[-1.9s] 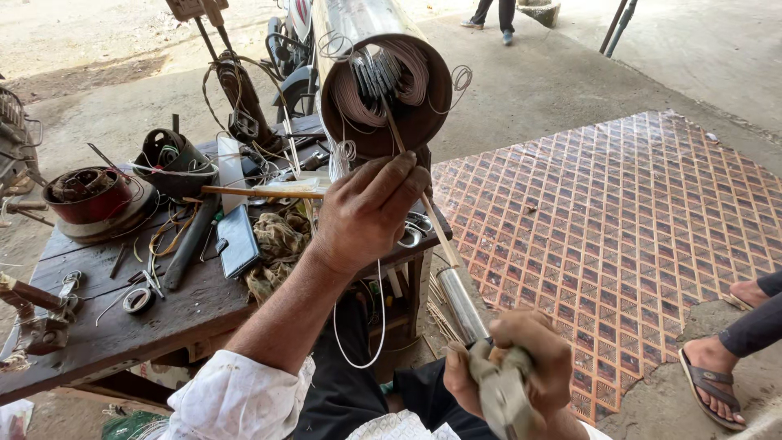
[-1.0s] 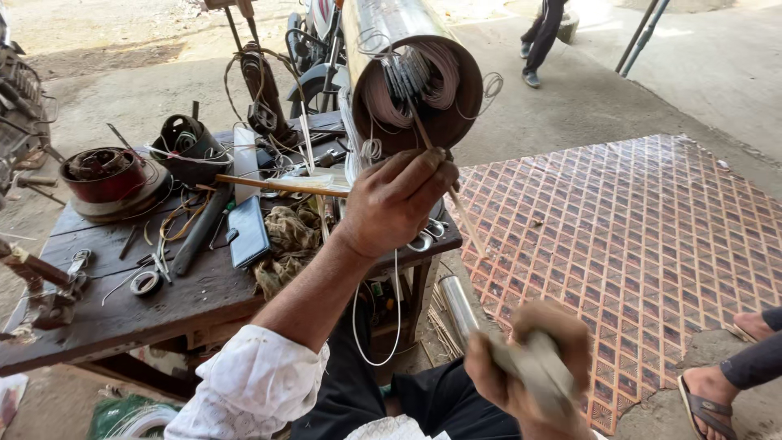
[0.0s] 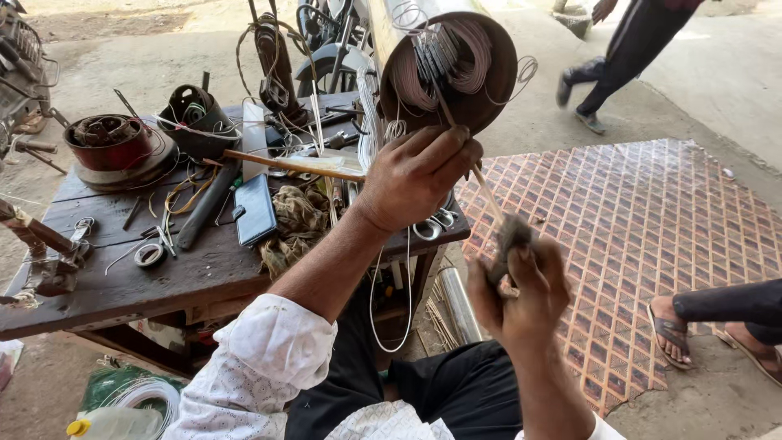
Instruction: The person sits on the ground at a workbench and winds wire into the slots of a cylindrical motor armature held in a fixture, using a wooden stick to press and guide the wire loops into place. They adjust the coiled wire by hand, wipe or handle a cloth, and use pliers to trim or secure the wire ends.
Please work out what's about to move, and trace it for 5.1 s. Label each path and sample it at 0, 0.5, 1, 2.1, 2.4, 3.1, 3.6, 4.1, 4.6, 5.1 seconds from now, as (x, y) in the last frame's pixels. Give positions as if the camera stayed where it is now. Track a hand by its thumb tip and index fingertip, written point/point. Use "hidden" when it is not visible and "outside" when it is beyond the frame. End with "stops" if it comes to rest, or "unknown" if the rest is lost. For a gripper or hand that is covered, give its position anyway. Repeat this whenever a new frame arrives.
pliers with grey-green handles: (510, 248) (551, 341) (503, 257) (471, 237) (473, 236) (515, 255) (408, 254) (393, 270) (383, 244) (375, 223)
thin wooden stick: (475, 174) (471, 172) (471, 170) (460, 158) (458, 159) (469, 151) stops
left hand: (467, 163)/(473, 147) (461, 163)/(472, 147) (455, 161)/(469, 146) (444, 150)/(456, 136) (441, 150)/(454, 135) (414, 121)/(430, 82) (429, 155)/(409, 104) (418, 152)/(403, 105) (414, 145)/(406, 111) (397, 146)/(405, 117)
right hand: (487, 279)/(528, 281) (492, 283)/(532, 269) (475, 270)/(500, 261) (458, 259)/(475, 237) (457, 256)/(477, 236) (486, 260)/(525, 229) (397, 277)/(406, 253) (389, 285)/(396, 257) (384, 241)/(396, 209) (393, 233)/(399, 213)

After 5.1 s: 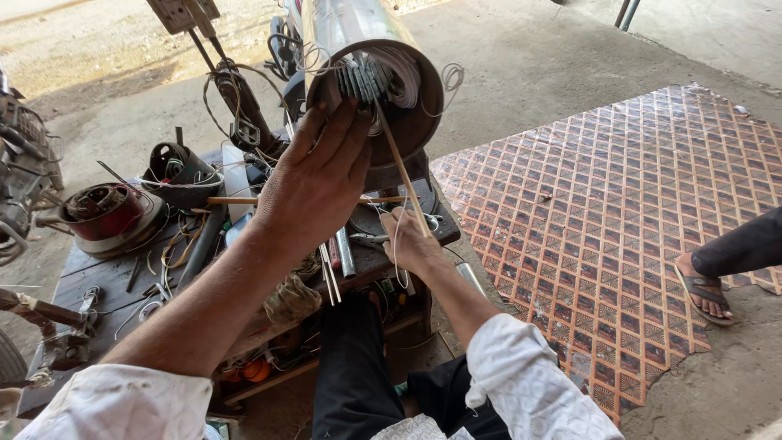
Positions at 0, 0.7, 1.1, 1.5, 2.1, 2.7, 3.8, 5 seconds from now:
pliers with grey-green handles: (370, 237) (386, 248) stops
steel motor cylinder with wire windings: (367, 61) (341, 49) (347, 61) (347, 53) (344, 52) (365, 46) (349, 76) (327, 166)
left hand: (356, 169)/(358, 139) (366, 182)/(368, 171) (379, 185)/(378, 164) (408, 185)/(406, 162) (415, 196)/(407, 167) (328, 116)/(293, 78) (379, 127)/(327, 57) (314, 144)/(305, 141)
right hand: (388, 245)/(390, 224) (427, 188)/(449, 157) (444, 133)/(454, 111) (447, 96)/(453, 65) (434, 98)/(439, 60) (422, 108)/(437, 56) (451, 109)/(452, 72) (434, 238)/(439, 237)

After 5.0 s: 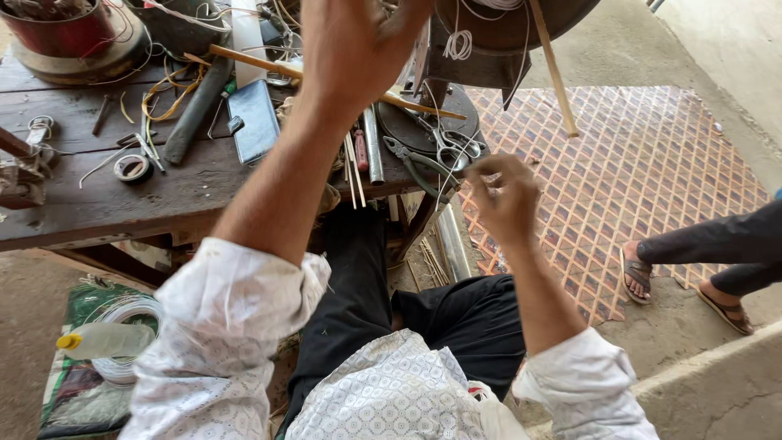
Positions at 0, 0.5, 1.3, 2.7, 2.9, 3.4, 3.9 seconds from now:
pliers with grey-green handles: (415, 163) (418, 155) (584, 244) (678, 170) (725, 169) outside (778, 157)
thin wooden stick: (551, 64) (551, 64) (551, 64) (546, 52) (573, 48) (637, 61) (646, 59)
steel motor cylinder with wire windings: (513, 15) outside stops
left hand: (406, 4)/outside (447, 200)/(443, 160) (484, 144)/(481, 83) (554, 57)/(555, 34) (571, 52)/(569, 24) (601, 32)/(577, 16) (605, 14)/(565, 11)
right hand: (470, 165)/(475, 166) (417, 176)/(429, 159) (549, 302)/(524, 246) (688, 168)/(730, 201) (719, 183)/(741, 165) outside outside/(777, 129)

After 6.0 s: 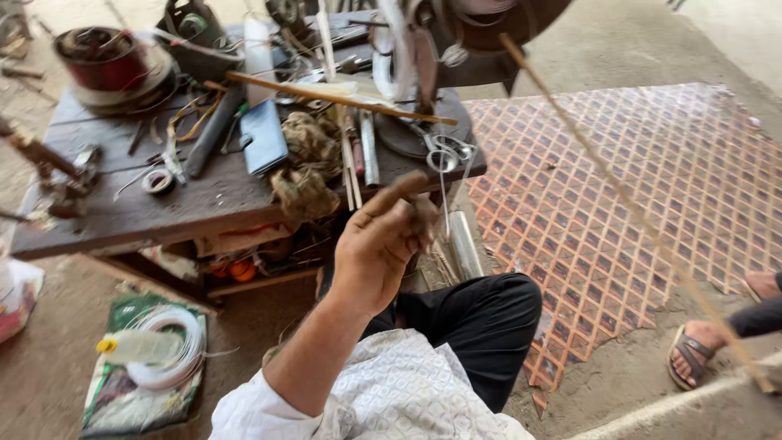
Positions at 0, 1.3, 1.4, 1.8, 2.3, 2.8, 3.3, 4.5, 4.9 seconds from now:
pliers with grey-green handles: hidden (425, 151) (409, 147) stops
thin wooden stick: (635, 210) (295, 250) (288, 244) (346, 236) (398, 231) (495, 230) (539, 236) (560, 263) (573, 280)
steel motor cylinder with wire windings: (501, 15) (501, 15) (501, 15) (501, 15) (501, 15) (501, 15) (501, 15) outside outside
rusty metal swivel cradle: (474, 67) (474, 67) (474, 67) (474, 67) (474, 67) (474, 67) (474, 67) (444, 15) (443, 19)
left hand: (405, 205)/(428, 176) (289, 208)/(313, 220) (280, 206)/(303, 217) (334, 198)/(350, 206) (416, 215)/(419, 218) (397, 83)/(378, 46) (429, 76)/(397, 12) outside (442, 93)/(433, 71)
right hand: (684, 381)/(740, 374) (430, 174)/(430, 139) (419, 168)/(422, 140) (485, 182)/(481, 180) (409, 271)/(410, 256) (488, 274)/(483, 263) (522, 271)/(518, 261) (554, 275)/(572, 252) (571, 277)/(577, 253)

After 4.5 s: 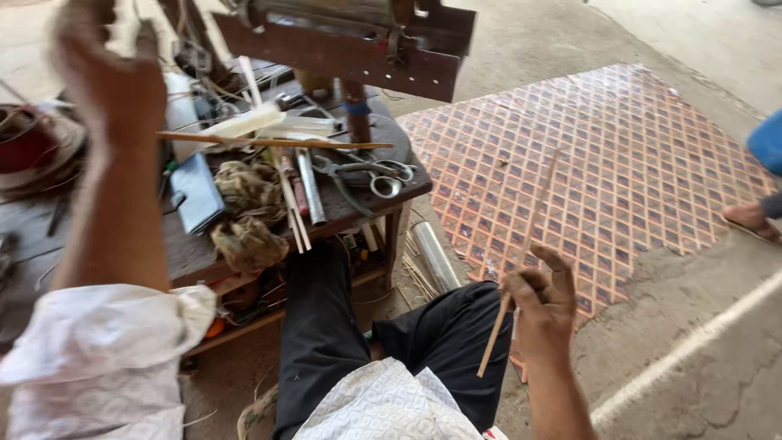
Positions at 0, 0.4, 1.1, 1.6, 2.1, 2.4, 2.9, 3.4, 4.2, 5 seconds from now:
thin wooden stick: (518, 266) (531, 283) (533, 277) (536, 285) (500, 211) (415, 201) (419, 208) (401, 64) (376, 77) (349, 80)
steel motor cylinder with wire windings: (342, 6) (356, 4) (363, 0) (348, 2) outside outside outside outside stops
rusty metal swivel cradle: (354, 49) (349, 56) (356, 47) (367, 81) (374, 86) (358, 87) (377, 84) (344, 80) stops
left hand: (152, 42)/(127, 10) (371, 122)/(358, 102) (492, 96)/(454, 67) (365, 90)/(344, 99) (382, 48)/outside (371, 52)/outside (348, 41)/(347, 15) (333, 84)/outside (333, 85)/outside (310, 89)/outside
right hand: (515, 280)/(527, 255) (529, 281)/(530, 256) (513, 275)/(507, 254) (503, 280)/(494, 254) (473, 217)/(471, 206) (415, 212)/(415, 203) (415, 203)/(411, 192) (374, 68)/(360, 15) (365, 75)/(331, 34) (335, 64)/(323, 42)

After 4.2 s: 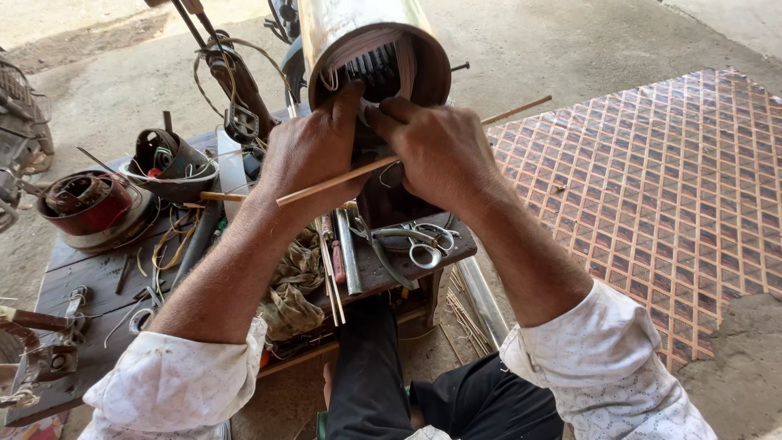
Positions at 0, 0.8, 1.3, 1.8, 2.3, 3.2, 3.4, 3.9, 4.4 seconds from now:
thin wooden stick: (415, 150) (387, 155) (382, 157) (376, 158) (379, 159) (396, 158) (397, 155) (416, 137) (398, 150)
left hand: (371, 159)/(347, 80) (348, 163)/(322, 58) (341, 168)/(322, 59) (341, 166)/(338, 70) (348, 165)/(350, 96) (369, 154)/(357, 103) (367, 141)/(360, 102) (376, 142)/(367, 115) (362, 147)/(361, 101)
right hand: (404, 147)/(369, 112) (373, 140)/(361, 119) (366, 143)/(359, 116) (358, 145)/(353, 116) (363, 143)/(360, 116) (378, 155)/(370, 120) (383, 170)/(374, 111) (398, 156)/(386, 103) (385, 172)/(381, 106)

